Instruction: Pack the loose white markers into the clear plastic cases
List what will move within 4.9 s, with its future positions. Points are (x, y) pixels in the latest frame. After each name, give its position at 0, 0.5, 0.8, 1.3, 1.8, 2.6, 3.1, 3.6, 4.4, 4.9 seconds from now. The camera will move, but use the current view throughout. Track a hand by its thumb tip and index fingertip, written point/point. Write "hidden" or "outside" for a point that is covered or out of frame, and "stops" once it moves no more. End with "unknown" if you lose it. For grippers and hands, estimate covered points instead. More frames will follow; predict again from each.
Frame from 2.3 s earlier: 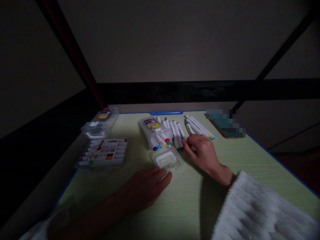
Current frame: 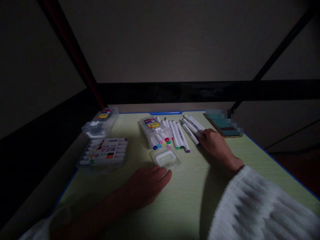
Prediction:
white marker with teal ends: (194, 128) (196, 120) (202, 116) (214, 114) (220, 122) (214, 125) (211, 128) (217, 132) (212, 137) (210, 137)
right hand: (201, 137)/(202, 139) (201, 135)/(202, 134) (201, 132)/(205, 130) (201, 131)/(209, 121) (201, 132)/(209, 118) (195, 135)/(201, 124) (194, 137)/(198, 128) (195, 138)/(199, 133) (194, 143)/(192, 139) (195, 143)/(191, 139)

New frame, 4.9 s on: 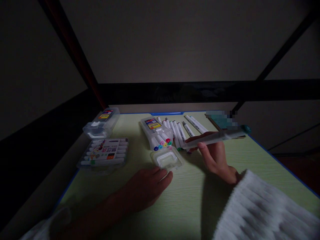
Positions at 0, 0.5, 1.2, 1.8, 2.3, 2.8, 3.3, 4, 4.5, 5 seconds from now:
white marker with teal ends: (213, 139) (209, 139) (208, 139) (207, 141) (205, 142) (201, 144) (195, 148) (190, 150) (190, 150) (193, 148)
right hand: (196, 144)/(193, 141) (192, 146)/(194, 142) (193, 145)/(196, 141) (192, 147)/(194, 141) (189, 148)/(190, 142) (186, 149)/(185, 143) (182, 153)/(179, 147) (179, 156)/(175, 149) (179, 156)/(175, 149) (180, 154)/(179, 148)

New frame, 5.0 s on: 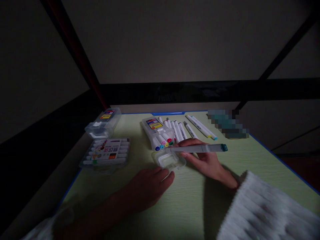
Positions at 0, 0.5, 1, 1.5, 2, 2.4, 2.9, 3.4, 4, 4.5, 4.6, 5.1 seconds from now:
white marker with teal ends: (195, 148) (197, 144) (187, 153) (183, 154) (178, 158) (177, 166) (175, 167) (174, 169) (174, 170) (173, 169) stops
left hand: (162, 184)/(172, 177) (162, 184)/(172, 176) (162, 184)/(172, 176) (162, 183)/(172, 176) (163, 184)/(171, 179) (166, 188)/(173, 186) (166, 188)/(174, 184) (167, 200)/(178, 194) (167, 193)/(180, 189) (169, 191)/(181, 188) (169, 190)/(181, 187) (170, 189)/(180, 184)
right hand: (182, 153)/(180, 147) (186, 148)/(189, 142) (182, 157)/(178, 148) (178, 158)/(173, 151) (175, 163)/(169, 153) (173, 166)/(164, 158) (175, 166)/(164, 161) (174, 168)/(164, 162) (173, 171)/(164, 163) (173, 169)/(163, 162) (173, 170)/(163, 162) (175, 172)/(164, 160)

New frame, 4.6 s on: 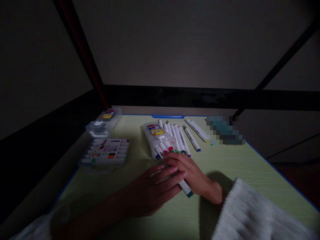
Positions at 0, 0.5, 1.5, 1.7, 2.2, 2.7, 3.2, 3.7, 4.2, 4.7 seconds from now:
white marker with teal ends: (173, 171) (172, 169) (172, 167) (171, 166) (171, 166) (171, 166) (170, 166) (170, 164) stops
left hand: (167, 192)/(179, 189) (169, 190)/(178, 186) (167, 189)/(176, 185) (167, 188)/(176, 184) (167, 190)/(177, 185) (168, 189)/(176, 185) (167, 189)/(176, 185) (163, 184)/(175, 179) stops

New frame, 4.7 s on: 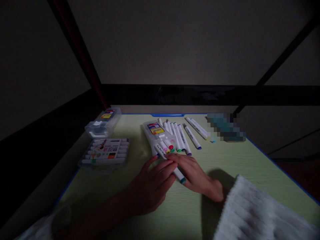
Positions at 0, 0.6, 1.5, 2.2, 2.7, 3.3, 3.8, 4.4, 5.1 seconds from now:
white marker with teal ends: (169, 162) (169, 162) (168, 162) (168, 159) (167, 157) (166, 155) (165, 152) stops
left hand: (163, 185)/(174, 179) (163, 184)/(174, 179) (164, 184)/(173, 181) (163, 182)/(174, 176) (163, 181)/(174, 175) (162, 179)/(171, 172) stops
right hand: (174, 169)/(164, 157) (174, 170)/(162, 159) (176, 171)/(162, 160) (176, 168)/(166, 158) (176, 167)/(166, 157) (175, 166)/(166, 151) (174, 166)/(166, 152) stops

